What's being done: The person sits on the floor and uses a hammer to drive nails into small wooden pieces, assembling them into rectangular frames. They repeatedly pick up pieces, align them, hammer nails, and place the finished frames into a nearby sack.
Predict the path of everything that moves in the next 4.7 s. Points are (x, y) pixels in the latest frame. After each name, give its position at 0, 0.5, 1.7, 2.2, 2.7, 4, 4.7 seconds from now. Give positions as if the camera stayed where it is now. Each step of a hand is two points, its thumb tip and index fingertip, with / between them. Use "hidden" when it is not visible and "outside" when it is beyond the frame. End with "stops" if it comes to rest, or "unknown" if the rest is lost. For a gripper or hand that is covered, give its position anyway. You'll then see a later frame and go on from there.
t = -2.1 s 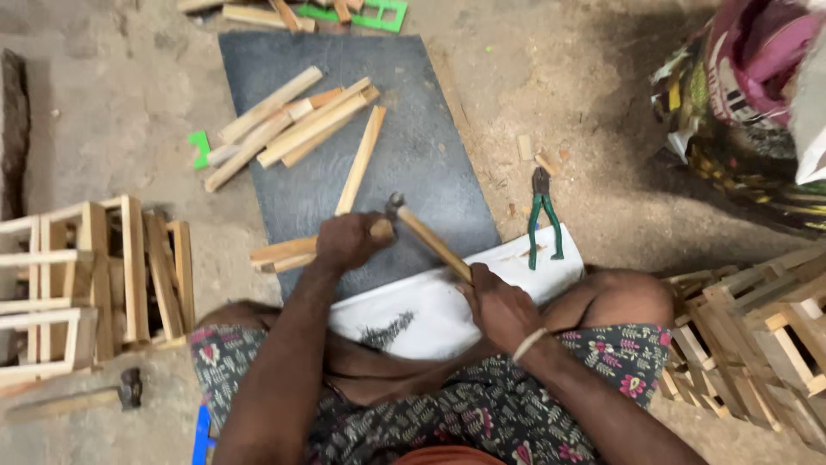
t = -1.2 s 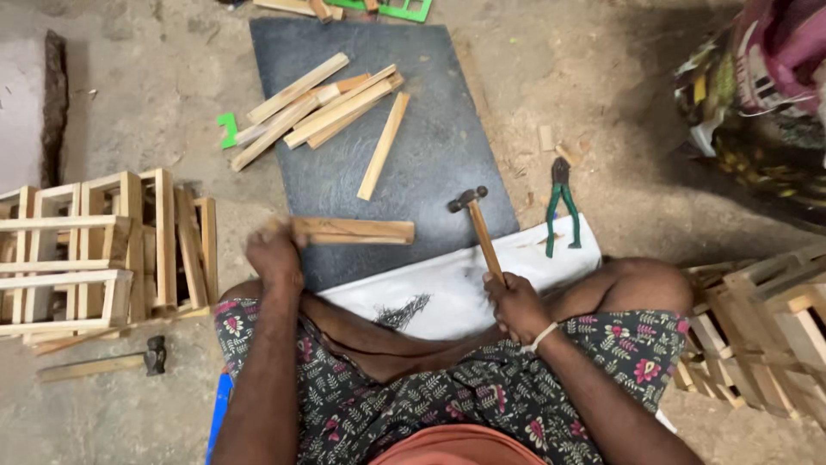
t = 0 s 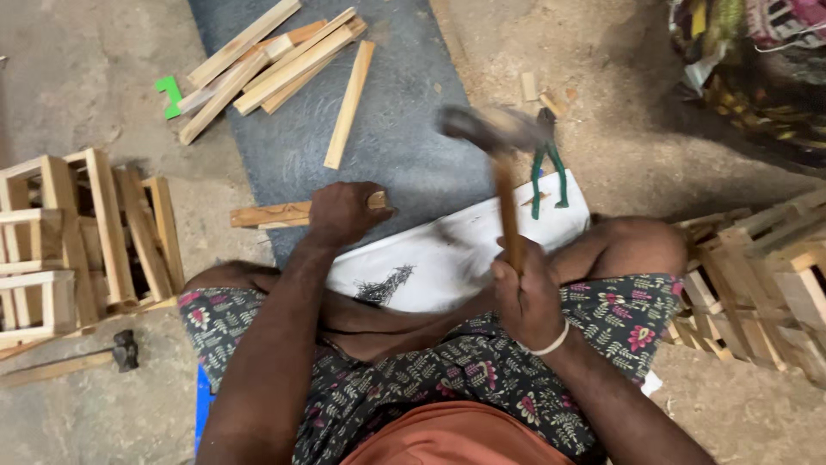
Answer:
small ball-peen hammer with wooden handle: (506, 194) (465, 225) (451, 228) (452, 233) (452, 233) (452, 233) (433, 208)
rectangular wooden frame with darker brown rail: (307, 213) (295, 223) hidden hidden hidden outside outside
pale wooden slat (base of a new frame): (350, 105) (350, 105) (350, 105) (350, 105) (342, 191) (289, 220) (284, 222)
small pale wooden block: (529, 87) (529, 87) (529, 87) (529, 87) (531, 95) (361, 205) hidden
right hand: (499, 267)/(499, 249) (475, 280)/(476, 267) (471, 270)/(480, 284) (487, 226)/(498, 227) (532, 104)/(537, 87) (372, 205)/(362, 189) (463, 270)/(462, 260)

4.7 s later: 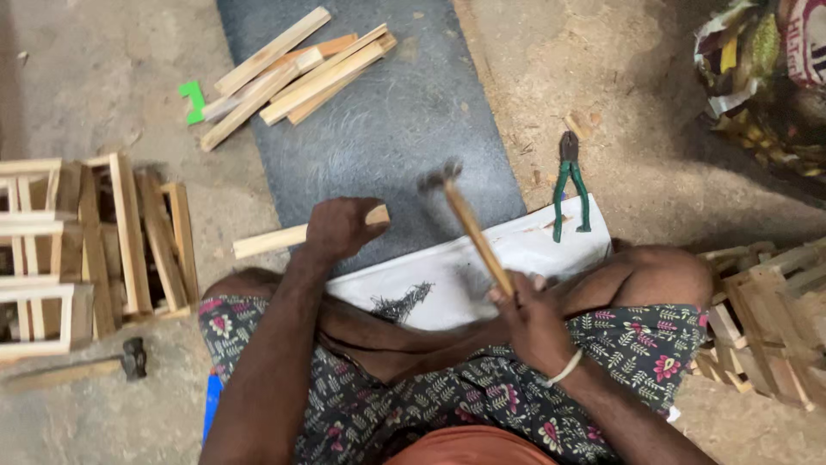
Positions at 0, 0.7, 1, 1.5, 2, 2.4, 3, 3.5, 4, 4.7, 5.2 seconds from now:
small ball-peen hammer with wooden handle: (476, 235) (459, 233) (490, 251) (498, 254) (498, 254) (498, 254) (485, 260) (440, 234) (491, 241) (517, 273) (517, 273)
pale wooden slat (base of a new frame): (310, 232) (303, 222) (326, 201) (315, 223) (310, 221) (319, 220) (320, 227) (316, 235) (318, 229) (359, 227) (354, 229)
small pale wooden block: hidden hidden hidden hidden hidden hidden hidden hidden (249, 237) (276, 239) (271, 241)
small tan wooden block: (576, 127) (576, 127) (576, 127) (569, 136) (448, 175) (403, 212) hidden hidden (383, 211) (401, 202) (396, 201)
bunch of wooden slats: (297, 75) (297, 75) (297, 75) (297, 75) (297, 75) (297, 75) (297, 75) (297, 75) (297, 75) (289, 73) (351, 118)
pale wooden slat (top rail of a new frame): (248, 107) (248, 107) (248, 107) (248, 107) (248, 107) (248, 107) (248, 107) (248, 107) (248, 107) (242, 108) (303, 133)
left hand: (386, 225)/(381, 203) (379, 222)/(373, 195) (363, 205)/(352, 172) (267, 220)/(236, 221) (383, 218)/(375, 187) (401, 223)/(395, 193) (395, 230)/(387, 204) (392, 229)/(386, 202) (384, 226)/(384, 202) (392, 231)/(385, 210) (389, 231)/(381, 210)
right hand: (495, 295)/(493, 284) (476, 282)/(488, 275) (483, 299)/(494, 302) (568, 146)/(578, 136) (458, 188)/(449, 166) (408, 219)/(398, 194) (492, 298)/(489, 304) (482, 276)/(494, 267) (510, 298)/(521, 306) (268, 103)/(265, 46) (341, 138)/(344, 86)

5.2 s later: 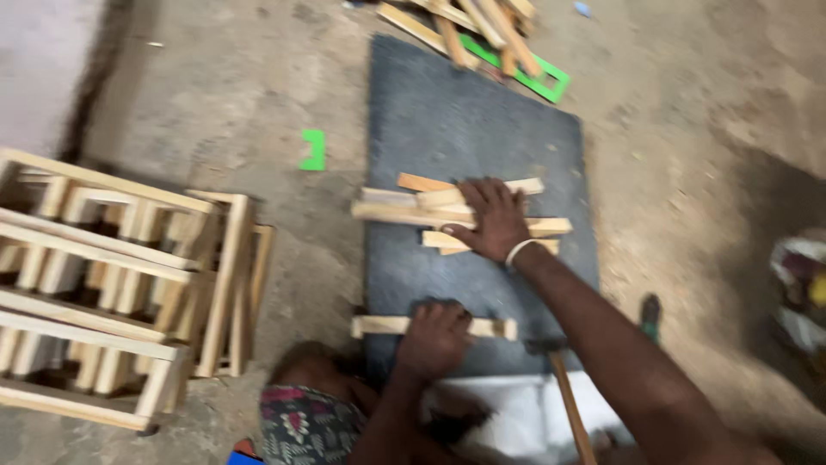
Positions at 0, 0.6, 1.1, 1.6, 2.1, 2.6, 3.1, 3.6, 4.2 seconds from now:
small ball-peen hammer with wooden handle: (570, 403) (570, 403) (526, 363) (519, 366) (621, 393) (533, 352) (535, 356) (510, 354) (580, 342)
pale wooden slat (base of a new frame): (434, 327) (438, 359) (467, 394) (459, 354) (451, 350) (465, 339) (444, 335) (467, 346) (456, 344)
bunch of wooden slats: (462, 216) (487, 232) stops
pale wooden slat (top rail of a new frame): (410, 216) (486, 302) (450, 365) (452, 337) (447, 334) (465, 318) (443, 325) (467, 337) (458, 338)
left hand: (475, 343)/(472, 320) (469, 333)/(456, 303) (506, 335)/(508, 296) (498, 335)/(490, 307) (495, 336)/(489, 307) (466, 267)/(457, 250) (434, 307)/(427, 289) (503, 343)/(496, 312) (499, 343)/(489, 316)
right hand: (447, 232)/(463, 184) (514, 310)/(508, 295) (552, 457)/(567, 406) (553, 445)/(558, 403) outside (561, 422)/(556, 439) (560, 417)/(552, 421) (547, 426)/(536, 428) (635, 463)/(633, 429)

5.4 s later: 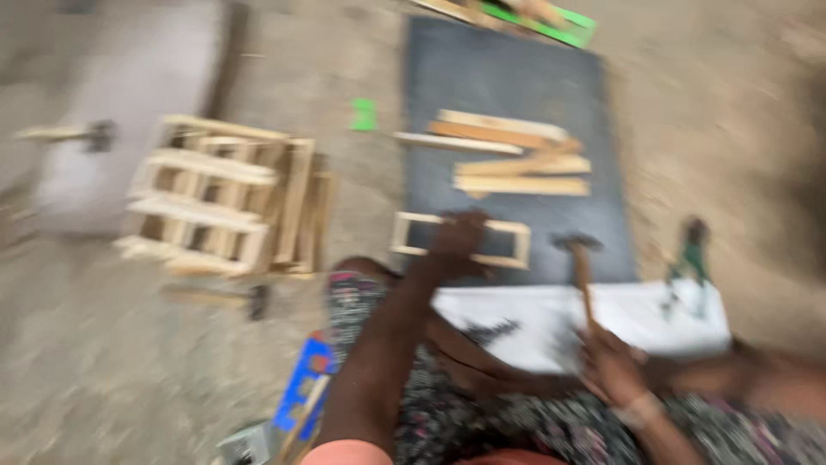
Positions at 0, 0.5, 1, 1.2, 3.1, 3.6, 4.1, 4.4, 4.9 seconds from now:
small ball-peen hammer with wooden handle: (587, 294) (585, 313) (599, 303) (598, 320) hidden hidden hidden hidden (669, 275)
pale wooden slat (base of a new frame): (460, 256) (186, 188) (204, 180) (206, 169) hidden hidden hidden hidden hidden
pale wooden slat (top rail of a new frame): (461, 222) (149, 185) (172, 169) (174, 162) hidden hidden hidden hidden hidden
left hand: (487, 279)/(489, 214) (253, 165)/(179, 120) (248, 165)/(200, 138) (363, 181)/(342, 161) unknown
right hand: (588, 336)/(573, 335) (560, 316)/(554, 317) (556, 338)/(553, 332) (573, 363)/(574, 353) outside outside outside outside outside

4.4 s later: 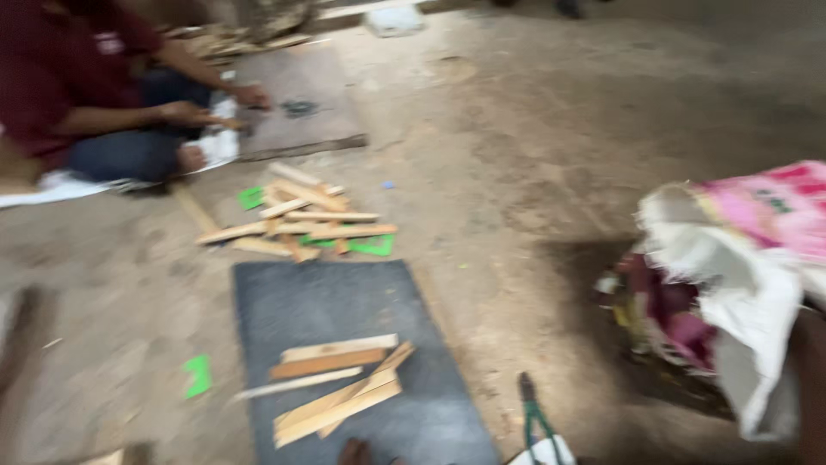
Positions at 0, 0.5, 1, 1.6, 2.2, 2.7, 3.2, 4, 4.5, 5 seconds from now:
handful of small wooden blocks: hidden (769, 256) (488, 374) (502, 355) stops
handful of small wooden blocks: hidden hidden hidden hidden hidden hidden hidden (820, 380) (487, 374) (493, 375)
left hand: (394, 441)/(360, 421) (396, 456)/(362, 437) (389, 454)/(358, 438) (388, 446)/(355, 436) (399, 451)/(369, 435) (398, 447)/(366, 430) (397, 454)/(366, 435) (394, 455)/(363, 443) (390, 454)/(359, 444) (386, 455)/(356, 440)
right hand: (707, 241)/(736, 233) (749, 261)/(799, 247) (481, 379)/(493, 354) (751, 220)/(750, 217) (691, 247)/(696, 242) (671, 240)/(681, 230) (676, 231)/(693, 216) (716, 352)/(785, 350) (511, 369)/(513, 343) (715, 235)/(718, 236)

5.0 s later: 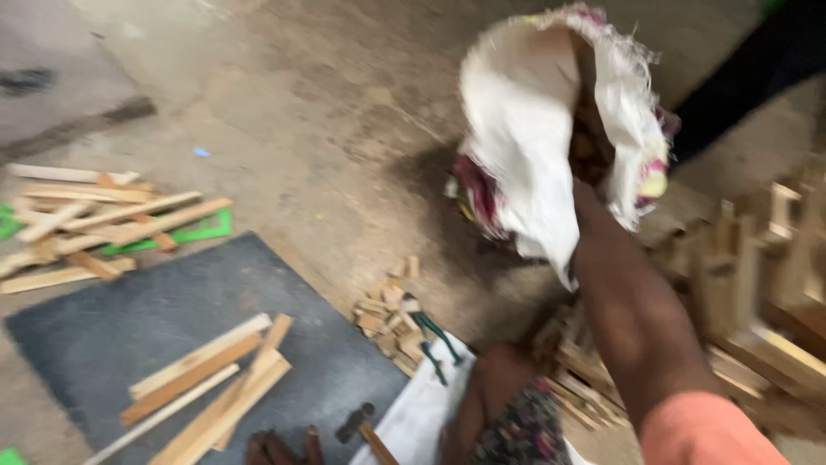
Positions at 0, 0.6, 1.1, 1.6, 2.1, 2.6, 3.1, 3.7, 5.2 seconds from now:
handful of small wooden blocks: hidden hidden hidden (590, 150) (389, 311) hidden hidden hidden (378, 305)
brown-streaked wooden slat with nails: (93, 265) (93, 265) (93, 265) (93, 265) (93, 265) (93, 265) (117, 248) (129, 278) outside
left hand: (306, 428)/(268, 431) (312, 425)/(272, 428) (314, 409)/(273, 410) (315, 412)/(275, 411) (309, 420)/(270, 420) (326, 429)/(294, 430) (331, 422)/(302, 425) (329, 413)/(296, 420) outside
right hand: (537, 123)/(539, 123) (517, 169)/(519, 160) (503, 166)/(506, 150) (573, 159)/(594, 132) (383, 336)/(389, 290) (146, 290)/(158, 254) (141, 268)/(159, 248) (153, 283)/(178, 290) (383, 332)/(371, 325)

